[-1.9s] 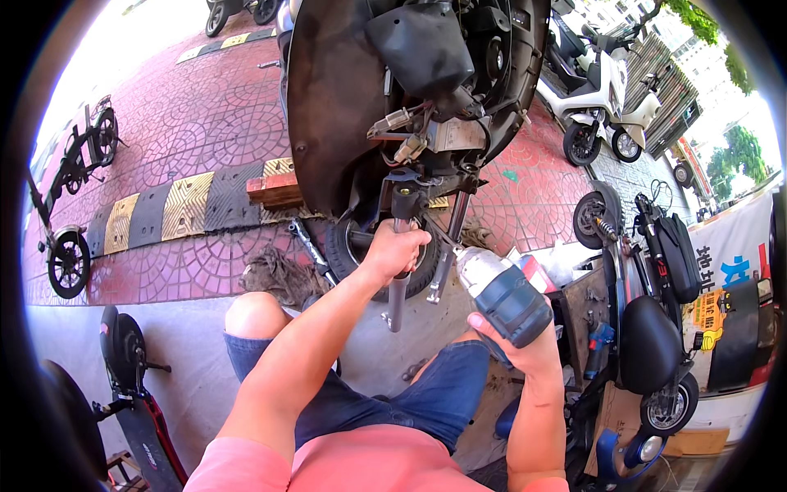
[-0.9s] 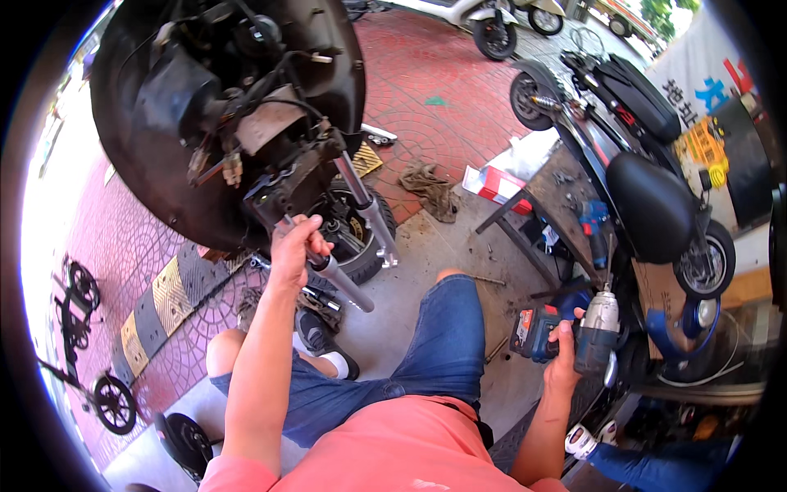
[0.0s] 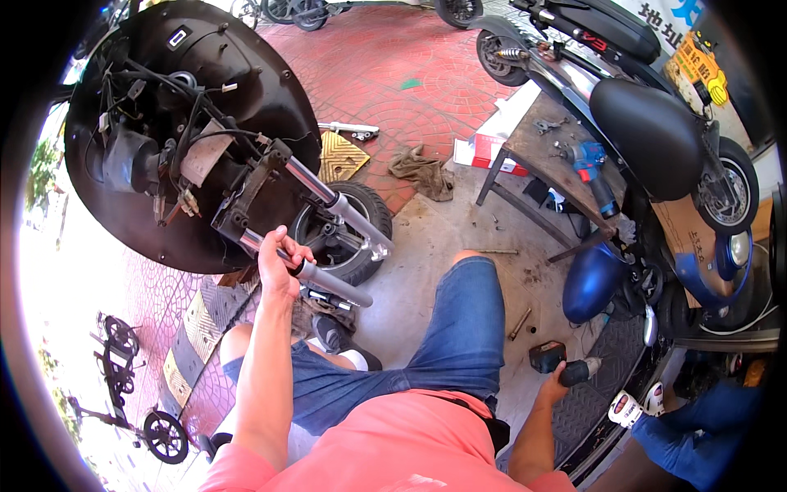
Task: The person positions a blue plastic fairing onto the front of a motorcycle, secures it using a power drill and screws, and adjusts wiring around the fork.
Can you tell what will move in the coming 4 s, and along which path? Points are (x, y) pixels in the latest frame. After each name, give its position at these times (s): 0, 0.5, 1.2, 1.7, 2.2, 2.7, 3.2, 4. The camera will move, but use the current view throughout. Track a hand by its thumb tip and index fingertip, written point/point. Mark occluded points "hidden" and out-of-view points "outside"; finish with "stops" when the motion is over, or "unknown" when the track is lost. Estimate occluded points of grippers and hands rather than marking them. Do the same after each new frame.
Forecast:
blue plastic front fairing: (594, 283) (594, 283) (594, 283) (594, 283) (594, 283) (594, 283) (590, 280) (659, 292)
front fork with two silver tubes: (307, 230) (301, 240) (323, 234) (313, 232) (310, 228) (324, 230) (321, 235) (308, 231)
left hand: (278, 228)/(286, 253) (282, 235)/(294, 257) (316, 251)/(323, 263) (326, 263)/(323, 268) (329, 269)/(325, 267) (319, 269)/(317, 268) (309, 276)/(307, 276) (321, 269)/(319, 269)
right hand: (562, 360)/(562, 366) (525, 320)/(525, 318) (377, 261)/(390, 237) (366, 241)/(376, 231) (380, 245)/(392, 234) (591, 276)/(599, 280) (601, 263)/(623, 253) (675, 309)/(700, 299)

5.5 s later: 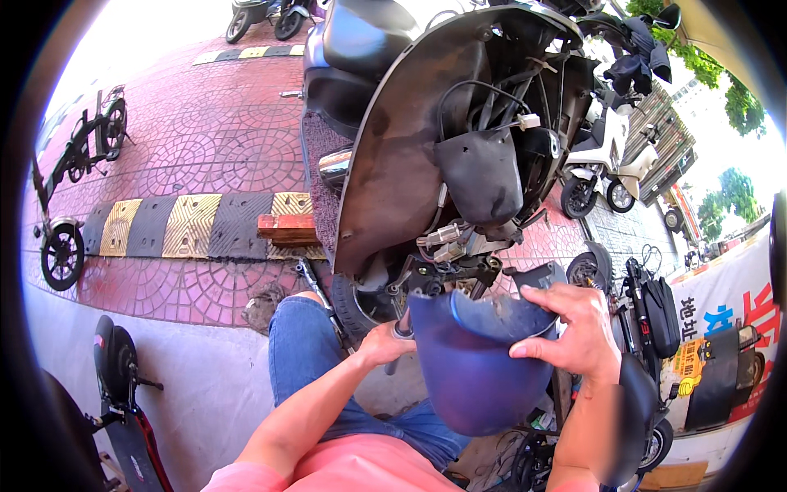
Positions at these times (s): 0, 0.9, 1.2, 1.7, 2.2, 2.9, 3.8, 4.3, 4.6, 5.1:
blue plastic front fairing: (482, 359) (465, 340) (459, 337) (454, 342) (457, 341) (459, 342) (454, 338) (451, 336) stops
front fork with two silver tubes: (402, 330) (398, 356) stops
left hand: (422, 343)/(410, 336) (397, 282)/(407, 294) (388, 286)/(398, 291) (384, 287)/(395, 295) (377, 289)/(390, 297) (386, 290)/(396, 295) (394, 299)/(401, 306) (394, 301)/(399, 307) (392, 307)/(398, 308) (392, 310)/(398, 311)
right hand: (509, 354)/(529, 294) (470, 301)/(489, 264) (482, 291)/(509, 254) (510, 285)/(489, 295) (504, 279)/(486, 288) (501, 270)/(495, 268) (469, 306)/(507, 256) (467, 304)/(506, 247) (472, 300)/(499, 251) (477, 312)/(509, 258)

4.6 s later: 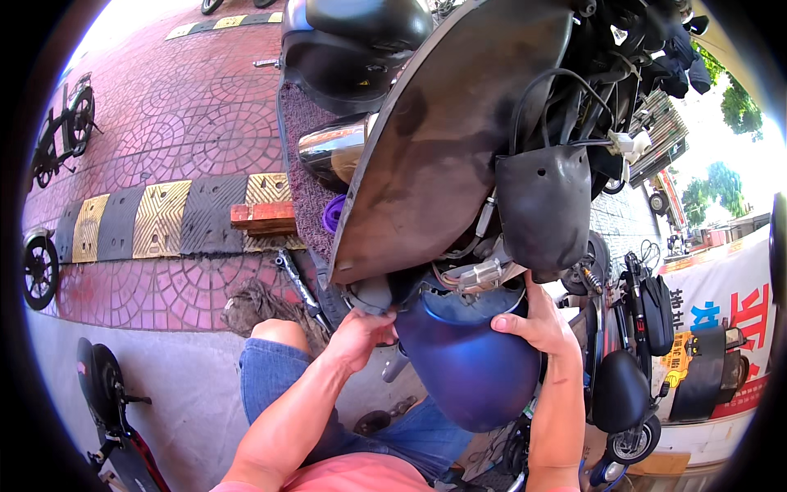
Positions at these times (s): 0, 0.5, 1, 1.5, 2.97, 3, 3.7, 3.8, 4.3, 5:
blue plastic front fairing: (469, 358) (469, 358) (466, 356) (469, 357) (467, 341) (468, 341) (459, 348) stops
left hand: (391, 315)/(397, 316) (392, 322)/(398, 321) (389, 310)/(396, 323) (396, 311)/(397, 328) (383, 303)/(403, 299) (382, 304)/(403, 300) (375, 298)/(399, 296) (373, 297)/(398, 290) (371, 298)/(393, 293) (353, 301)/(370, 295)
right hand: (493, 327)/(514, 257) (498, 339)/(525, 265) (488, 319)/(520, 256) (498, 325)/(521, 260) (466, 348)/(522, 262) (467, 348)/(524, 262) (456, 340)/(521, 275) (452, 340)/(520, 279) (449, 337)/(515, 286) (489, 312)/(493, 251)

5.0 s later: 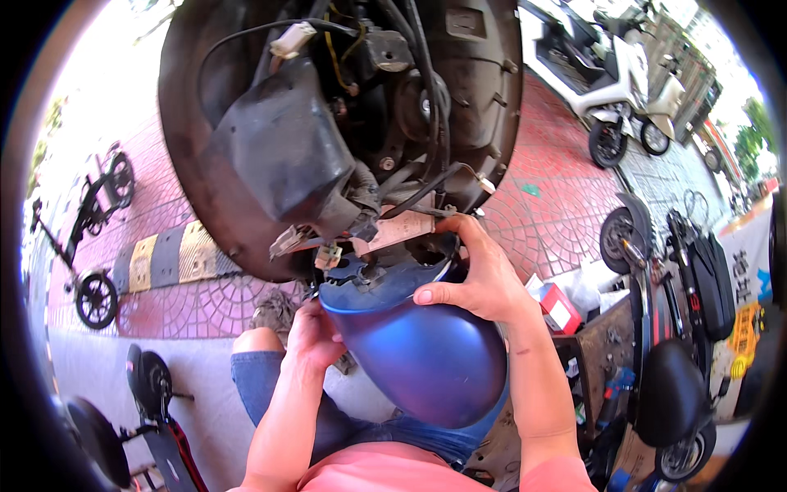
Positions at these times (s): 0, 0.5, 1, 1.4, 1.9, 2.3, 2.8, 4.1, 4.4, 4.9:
blue plastic front fairing: (421, 348) (426, 345) (431, 339) (428, 344) (429, 340) (419, 341) (418, 342) (407, 343) stops
left hand: (325, 297)/(339, 291) (330, 317)/(344, 304) (343, 317)/(357, 310) (346, 327)/(357, 305) (348, 326)/(361, 312) (348, 326)/(364, 309) (348, 324)/(363, 310) (349, 321)/(338, 297) (354, 313)/(339, 286) (372, 309)/(344, 272)
right hand: (415, 298)/(440, 229) (426, 299)/(434, 222) (435, 288)/(443, 224) (445, 289)/(450, 232) (434, 290)/(461, 237) (403, 326)/(428, 259) (401, 330)/(419, 267) (394, 321)/(411, 269) (393, 323)/(416, 271) (399, 318)/(418, 266)

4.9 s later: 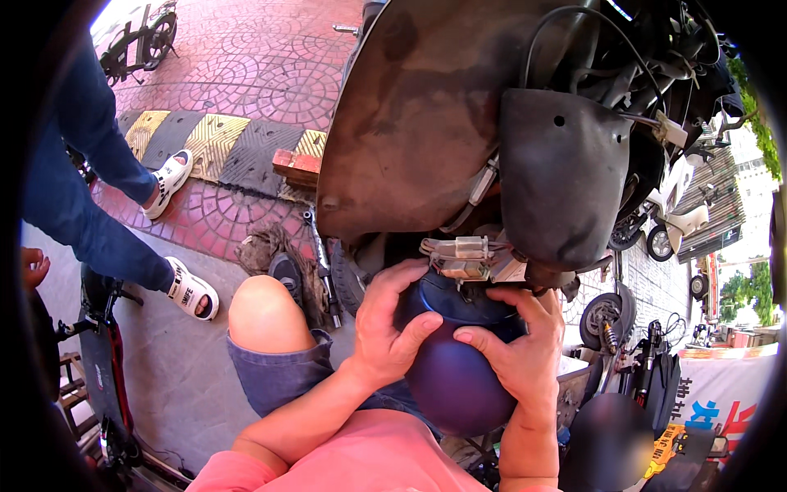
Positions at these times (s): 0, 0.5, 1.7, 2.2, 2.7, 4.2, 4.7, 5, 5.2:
blue plastic front fairing: (460, 362) (462, 360) (451, 349) (451, 346) (449, 347) (462, 349) (460, 342) stops
blue and red cordless drill: hidden hidden hidden hidden hidden (551, 437) (542, 435) (528, 442) (514, 439)
left hand: (442, 319)/(420, 267) (443, 320)/(420, 268) (380, 275)/(393, 288) (385, 272)/(391, 284) (385, 275)/(392, 288) (325, 257)/(349, 258) (261, 233)/(270, 231) (299, 254)/(286, 239) (579, 234)/(569, 201)
right hand: (460, 334)/(496, 294) (479, 371)/(501, 334) (446, 330)/(448, 289) (449, 330)/(446, 289) (444, 330)/(445, 292) (547, 447)/(560, 448) (526, 449)/(542, 447) (512, 453)/(523, 446) (500, 455)/(504, 435)

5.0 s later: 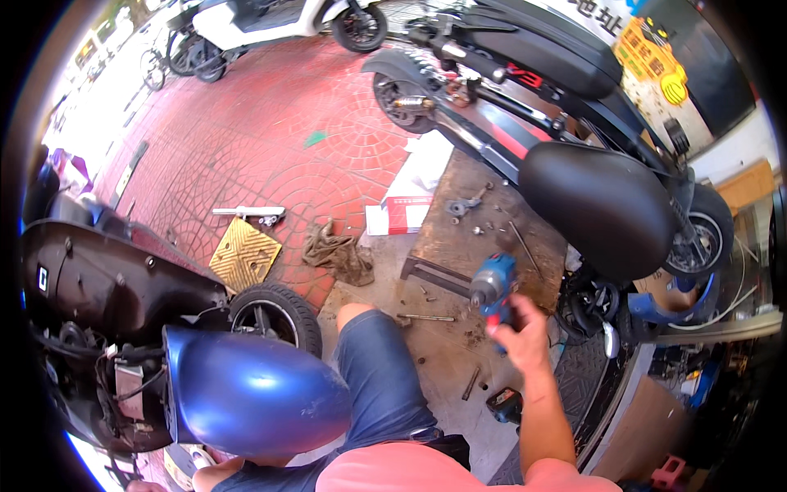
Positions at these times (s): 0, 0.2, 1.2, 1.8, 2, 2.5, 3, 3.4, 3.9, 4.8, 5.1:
blue and red cordless drill: (494, 293) (449, 337) (547, 287) (530, 377) (516, 424) outside (286, 483) (236, 458) (252, 452) (258, 425) (257, 432)
small metal screw: hidden hidden hidden hidden hidden hidden hidden (197, 455) (209, 444) hidden hidden
left hand: (135, 489)/(142, 483) (92, 402)/(87, 394) (497, 232)/(493, 225) (551, 311)/(536, 297) (417, 437)/(415, 423) outside (224, 455)/(226, 454) (189, 453)/(192, 453) (195, 443)/(201, 440) (210, 413)/(213, 409) (216, 419)/(216, 411)
right hand: (491, 328)/(497, 301) (447, 378)/(436, 346) (521, 289)/(523, 281) (520, 274)/(524, 263) (528, 279)/(529, 265) outside outside/(279, 472) (239, 474)/(234, 465) (251, 470)/(244, 455) (242, 441)/(246, 443) (243, 440)/(245, 442)

